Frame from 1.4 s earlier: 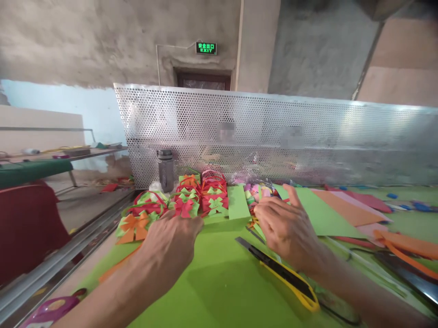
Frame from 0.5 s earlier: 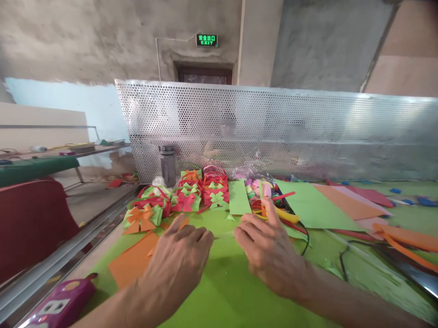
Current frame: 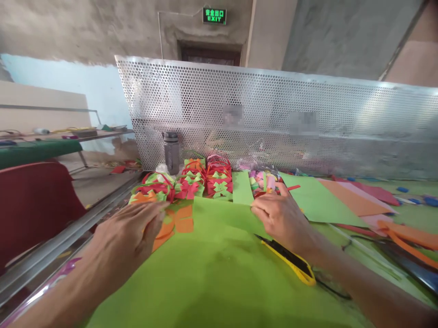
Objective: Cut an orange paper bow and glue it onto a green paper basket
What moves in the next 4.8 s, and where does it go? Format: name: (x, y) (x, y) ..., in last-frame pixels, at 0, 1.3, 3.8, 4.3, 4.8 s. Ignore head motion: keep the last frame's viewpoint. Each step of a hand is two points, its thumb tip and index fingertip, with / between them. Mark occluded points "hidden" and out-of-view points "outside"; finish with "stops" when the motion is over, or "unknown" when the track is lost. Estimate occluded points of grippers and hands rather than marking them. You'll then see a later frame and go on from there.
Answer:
light green paper sheet: (222, 216) (199, 283) (205, 288) (206, 317) (205, 265)
left hand: (163, 217)/(167, 209) (170, 322)/(168, 262) outside/(155, 295) outside (173, 294)/(171, 303)
right hand: (255, 206)/(258, 222) (230, 298)/(228, 257) (263, 264)/(254, 269) outside/(233, 310) (244, 269)/(243, 285)

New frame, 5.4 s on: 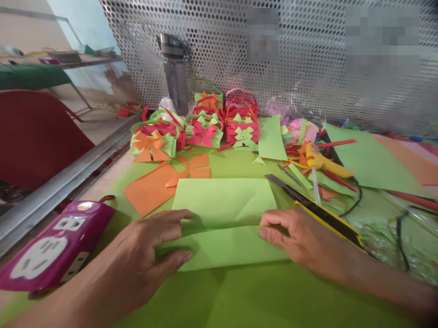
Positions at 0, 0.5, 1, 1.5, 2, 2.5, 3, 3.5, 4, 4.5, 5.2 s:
left hand: (191, 248)/(189, 241) (183, 234)/(168, 247) (231, 297)/(224, 245) (250, 323)/(241, 246) (241, 297)/(242, 247) (238, 287)/(242, 245) (238, 286)/(243, 245) (238, 285)/(242, 246) (236, 284)/(242, 245) (233, 283)/(241, 246) (226, 286)/(239, 248)
right hand: (257, 229)/(272, 246) (258, 233)/(266, 240) (258, 235)/(261, 239) (258, 231)/(264, 240) (257, 232)/(268, 244) (260, 233)/(272, 246) (259, 234)/(273, 245) (260, 235)/(273, 246) (259, 234)/(273, 247) (262, 229)/(270, 244) (269, 231)/(278, 244)

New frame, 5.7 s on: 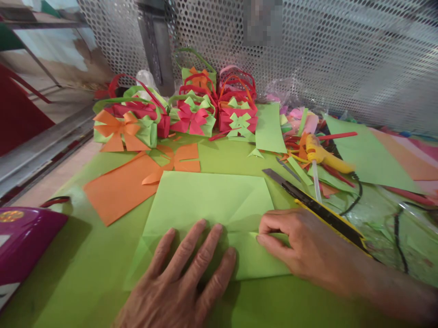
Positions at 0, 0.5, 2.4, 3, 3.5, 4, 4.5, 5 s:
left hand: (222, 304)/(233, 254) (213, 289)/(232, 254) unknown
right hand: (267, 235)/(278, 249) (265, 234)/(273, 251) (285, 232)/(291, 247) (285, 231)/(294, 247) (285, 231)/(294, 246) (276, 269)/(278, 244) outside/(261, 261) outside/(284, 269)

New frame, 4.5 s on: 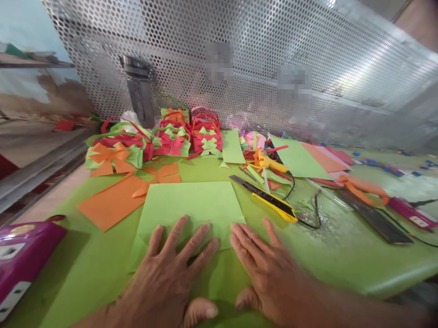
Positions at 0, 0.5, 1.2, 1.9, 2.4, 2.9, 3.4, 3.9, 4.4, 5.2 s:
light green paper sheet: (190, 219) (191, 219) (195, 219) (197, 223) (193, 221) (188, 218) (191, 217) (197, 218) (212, 212) (219, 211)
left hand: outside/(219, 244) (215, 320)/(219, 245) outside/(216, 246) outside/(161, 260) outside/(214, 247) outside/(199, 259) outside/(194, 260) outside/(197, 256) (199, 243)/(201, 236) (223, 252)/(210, 255)
right hand: (229, 297)/(230, 238) (247, 291)/(243, 236) (232, 293)/(222, 247) (231, 295)/(220, 243) (228, 243)/(230, 248) (210, 253)/(224, 254) (239, 241)/(253, 245) (262, 229)/(275, 237) (236, 241)/(239, 246) (234, 240)/(238, 245)

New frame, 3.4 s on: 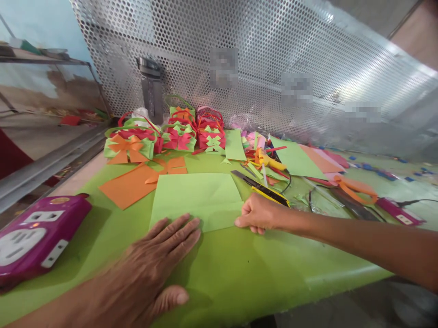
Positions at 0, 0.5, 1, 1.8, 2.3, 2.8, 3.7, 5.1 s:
light green paper sheet: (197, 201) (203, 202) (215, 198) (222, 198) (217, 200) (216, 199) (210, 197) (215, 220)
left hand: (184, 302)/(200, 235) (183, 288)/(202, 231) (205, 220)/(205, 219) (224, 233)/(214, 232) (193, 230)/(177, 231) (165, 225)/(135, 232) (224, 293)/(224, 230) (187, 206)/(217, 193)
right hand: (238, 225)/(251, 227) (259, 216)/(271, 222) (236, 224)/(238, 229) (234, 225)/(237, 229) (236, 224)/(238, 229) (236, 225)/(238, 229) (237, 227)/(247, 226) (226, 291)/(216, 257)

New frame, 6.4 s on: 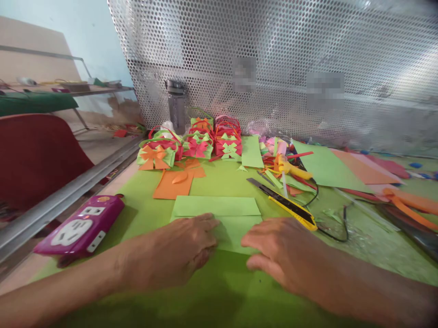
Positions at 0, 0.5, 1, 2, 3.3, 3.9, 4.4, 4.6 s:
light green paper sheet: (218, 221) (213, 217) (212, 213) (217, 222) (213, 224) (214, 225) (218, 226) (218, 227)
right hand: (244, 265)/(254, 262) (240, 216)/(245, 224) (234, 207)/(242, 212) (239, 225)/(252, 225) (238, 217)/(243, 224) (239, 215)/(244, 224) (235, 214)/(245, 225) (236, 220)/(245, 224)

